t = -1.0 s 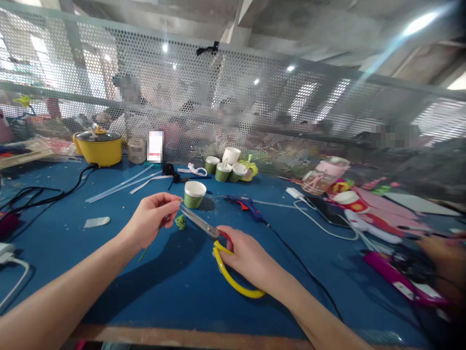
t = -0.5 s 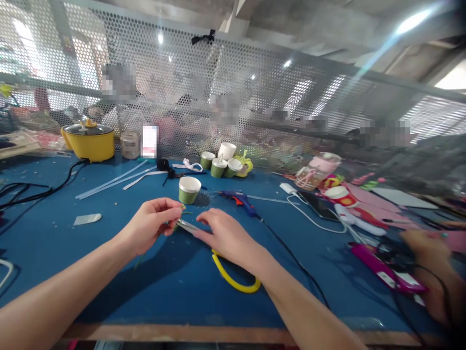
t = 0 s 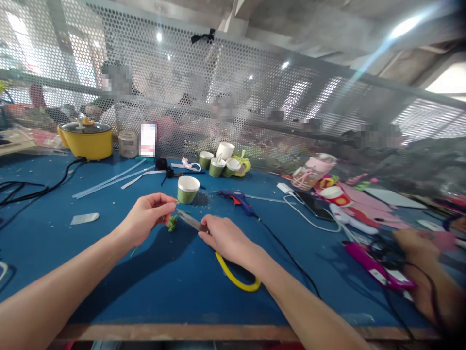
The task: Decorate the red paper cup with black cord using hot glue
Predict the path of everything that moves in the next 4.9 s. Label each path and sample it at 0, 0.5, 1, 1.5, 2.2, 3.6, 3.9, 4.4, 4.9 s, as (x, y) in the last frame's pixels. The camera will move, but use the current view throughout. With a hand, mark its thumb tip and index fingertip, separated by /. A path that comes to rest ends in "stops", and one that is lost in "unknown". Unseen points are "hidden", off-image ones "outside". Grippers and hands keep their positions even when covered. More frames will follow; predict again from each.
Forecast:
scissors with red and yellow handles: (217, 245) (234, 243) (228, 237) stops
blue hot glue gun: (238, 199) (238, 199) (238, 199) (238, 199) (238, 199) (244, 182) (231, 188) (226, 207) (222, 211)
short green cord piece: (160, 218) (175, 216) (182, 215) (182, 216) (181, 214) (178, 207) (176, 204) stops
left hand: (178, 205)/(176, 205) (185, 215)/(182, 216) (187, 214)/(184, 215) (186, 217)/(185, 217) (187, 213)/(184, 216) (181, 209)/(181, 209) (178, 206)/(178, 206) stops
right hand: (202, 234)/(204, 232) (217, 226)/(219, 225) (184, 220)/(185, 220) (189, 216)/(188, 224) (184, 215)/(187, 216) (245, 196)/(244, 190) (230, 196)/(230, 199) (215, 216)/(215, 226) (212, 221)/(215, 232)

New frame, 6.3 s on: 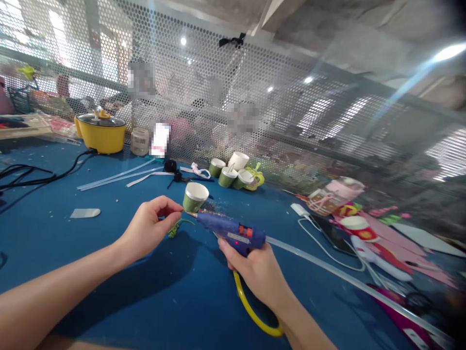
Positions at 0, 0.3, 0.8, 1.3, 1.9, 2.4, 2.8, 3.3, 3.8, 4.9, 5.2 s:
blue hot glue gun: (234, 231) (234, 232) (235, 232) (232, 233) (238, 230) (233, 233) (245, 214) (238, 215) (244, 226) stops
short green cord piece: (181, 212) (181, 212) (181, 213) (181, 211) (183, 212) (181, 210) (182, 212) (185, 216) (188, 221) (188, 227) (188, 228)
left hand: (183, 214)/(182, 214) (182, 214)/(181, 214) (182, 214)/(182, 215) (183, 214)/(181, 213) (186, 216)/(182, 216) (184, 212)/(182, 213) (185, 214)/(181, 214) (187, 219)/(182, 219) (191, 223)/(186, 224) (190, 229)/(187, 230) (190, 229)/(187, 230)
right hand: (220, 240)/(221, 251) (221, 239)/(220, 248) (221, 239)/(219, 249) (221, 242)/(226, 258) (222, 237)/(222, 249) (218, 243)/(218, 254) (240, 222)/(240, 231) (238, 216)/(245, 231) (214, 210)/(194, 217) (212, 216)/(188, 223) (212, 217)/(188, 223)

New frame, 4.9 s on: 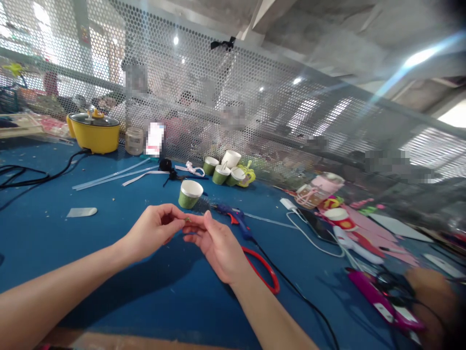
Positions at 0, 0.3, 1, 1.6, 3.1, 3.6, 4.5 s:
left hand: (187, 222)/(184, 224) (187, 222)/(184, 224) (184, 222)/(182, 217) (187, 228)/(182, 223) (180, 218)/(179, 224) stops

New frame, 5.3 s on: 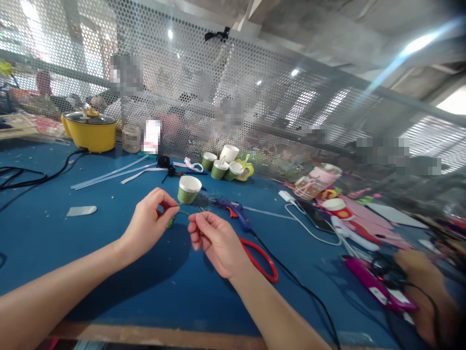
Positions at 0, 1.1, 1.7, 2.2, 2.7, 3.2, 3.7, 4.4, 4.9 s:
short green cord piece: (181, 211) (183, 220) (183, 222) (184, 222) (187, 222) (188, 222) (189, 223) (190, 217) (193, 219)
left hand: (177, 206)/(174, 209) (180, 218)/(182, 222) (185, 222)/(186, 219) (185, 220)/(183, 224) (185, 220)/(186, 227) (187, 222)/(186, 231) (186, 223)/(186, 231) (182, 218)/(179, 226) (182, 218)/(179, 227)
right hand: (195, 213)/(190, 220) (191, 222)/(190, 221) (191, 220)/(194, 230) (196, 211)/(196, 234) (201, 207)/(196, 226) (203, 207)/(199, 224) (198, 215)/(201, 227) (201, 212)/(204, 221) (206, 205)/(210, 225)

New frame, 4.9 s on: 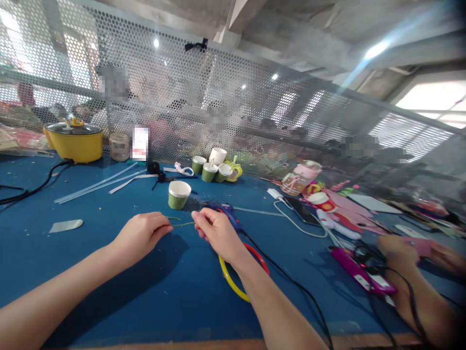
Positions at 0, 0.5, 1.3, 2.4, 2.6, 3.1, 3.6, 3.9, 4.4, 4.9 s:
short green cord piece: (182, 225) (183, 218) (176, 236) (197, 221) (203, 217) (190, 230) (187, 235) (186, 234) (181, 234) (183, 238)
left hand: (170, 224)/(169, 233) (164, 208)/(160, 217) (165, 224)/(174, 227) (183, 307)/(170, 305) outside (178, 239)/(188, 235) (179, 258)/(193, 258) (176, 242)/(185, 245) (169, 215)/(171, 229) (178, 223)/(173, 240)
right hand: (193, 210)/(198, 229) (198, 206)/(187, 207) (189, 211)/(168, 220) (207, 201)/(205, 207) (211, 199)/(208, 203) (193, 214)/(193, 214) (184, 220)/(184, 216) (188, 216)/(185, 215) (186, 220)/(181, 219) (187, 221)/(179, 222)

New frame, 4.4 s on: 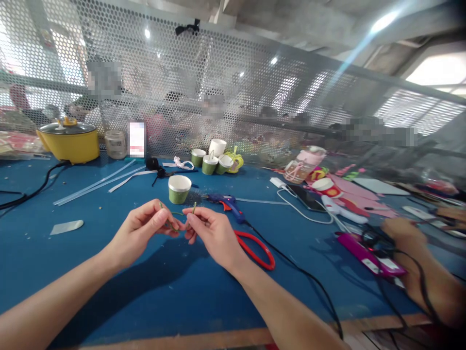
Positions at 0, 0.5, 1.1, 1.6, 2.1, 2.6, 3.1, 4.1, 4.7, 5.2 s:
short green cord piece: (181, 229) (184, 233) (181, 227) (178, 225) (179, 242) (183, 241) (184, 240) (179, 225) (184, 224) (180, 221)
left hand: (168, 211)/(171, 225) (177, 218)/(174, 236) (169, 206)/(170, 220) (164, 202)/(163, 213) (169, 209)/(166, 226) (168, 213)/(168, 224) (169, 212)/(171, 224) (177, 220)/(174, 225) (173, 214)/(175, 219) (165, 204)/(168, 210)
right hand: (186, 215)/(181, 214) (188, 216)/(180, 217) (192, 208)/(184, 213) (199, 207)/(196, 214) (194, 214)/(193, 228) (203, 209)/(201, 222) (202, 209)/(202, 219) (188, 217)/(183, 224) (194, 209)/(192, 216) (195, 212)/(186, 206)

